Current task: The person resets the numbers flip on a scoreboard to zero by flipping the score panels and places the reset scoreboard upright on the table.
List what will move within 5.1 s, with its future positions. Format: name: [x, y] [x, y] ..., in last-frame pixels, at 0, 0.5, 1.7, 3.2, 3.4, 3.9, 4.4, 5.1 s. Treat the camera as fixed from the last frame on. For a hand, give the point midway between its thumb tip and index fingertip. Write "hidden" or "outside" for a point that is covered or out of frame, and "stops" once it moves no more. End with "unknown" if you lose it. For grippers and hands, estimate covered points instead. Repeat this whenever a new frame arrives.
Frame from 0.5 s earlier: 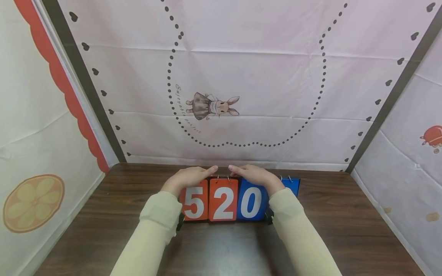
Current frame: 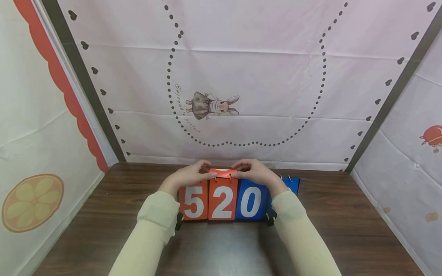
red score card 1: [222, 172] [224, 171] [226, 155] [224, 173] [225, 195] [224, 201] stops
right hand: [223, 170] [225, 166] [227, 173] [227, 177] [226, 179] [224, 173] stops

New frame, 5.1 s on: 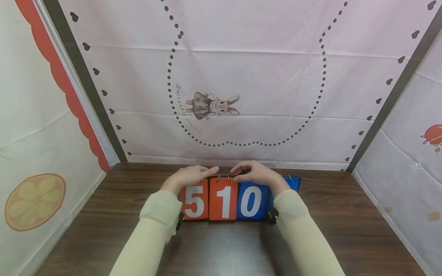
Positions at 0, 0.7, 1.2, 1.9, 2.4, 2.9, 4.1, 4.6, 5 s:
red score card 0: hidden hidden [223, 165] [224, 152] [225, 151] [225, 152] [224, 156] [224, 155] [224, 160]

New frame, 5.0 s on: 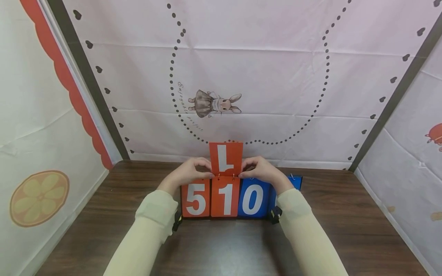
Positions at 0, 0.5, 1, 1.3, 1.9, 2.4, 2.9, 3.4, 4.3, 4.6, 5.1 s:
red score card 0: [226, 159] [227, 159] [226, 183] [226, 193] [225, 198] stops
left hand: [205, 174] [205, 172] [207, 175] [207, 178] [206, 178] [210, 175] [210, 178] [195, 150] [180, 173] [179, 170] [180, 169]
right hand: [230, 173] [230, 173] [229, 176] [228, 177] [228, 176] [224, 176] [224, 178] [217, 173] [199, 175] [198, 174] [199, 166]

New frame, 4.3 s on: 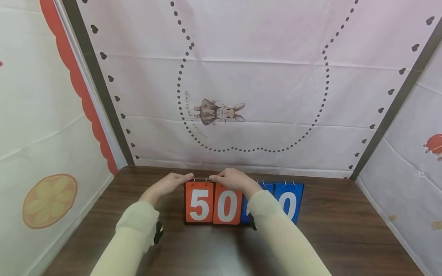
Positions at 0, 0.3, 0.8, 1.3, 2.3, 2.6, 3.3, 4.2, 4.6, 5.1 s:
red score card 4: hidden [201, 178] [202, 171] [202, 160] [199, 160] [198, 166] [196, 190] [197, 203] stops

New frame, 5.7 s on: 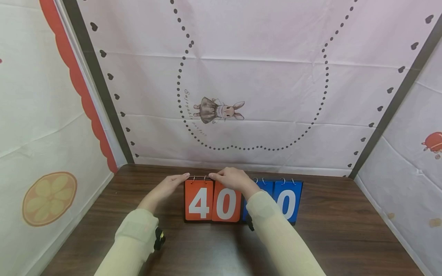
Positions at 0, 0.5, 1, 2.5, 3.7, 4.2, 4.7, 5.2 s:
red score card 3: hidden [199, 175] [203, 163] [198, 167] [196, 177] [197, 182] [196, 205] [199, 201]

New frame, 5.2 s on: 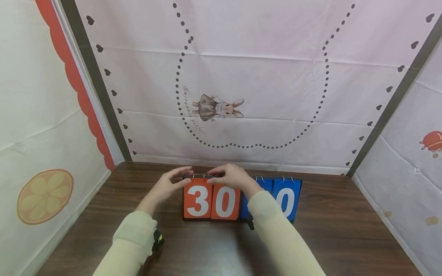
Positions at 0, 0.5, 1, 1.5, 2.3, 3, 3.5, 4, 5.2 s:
red score card 2: hidden hidden [199, 174] [201, 152] [197, 161] [195, 178] [195, 186] [195, 196] [198, 200]

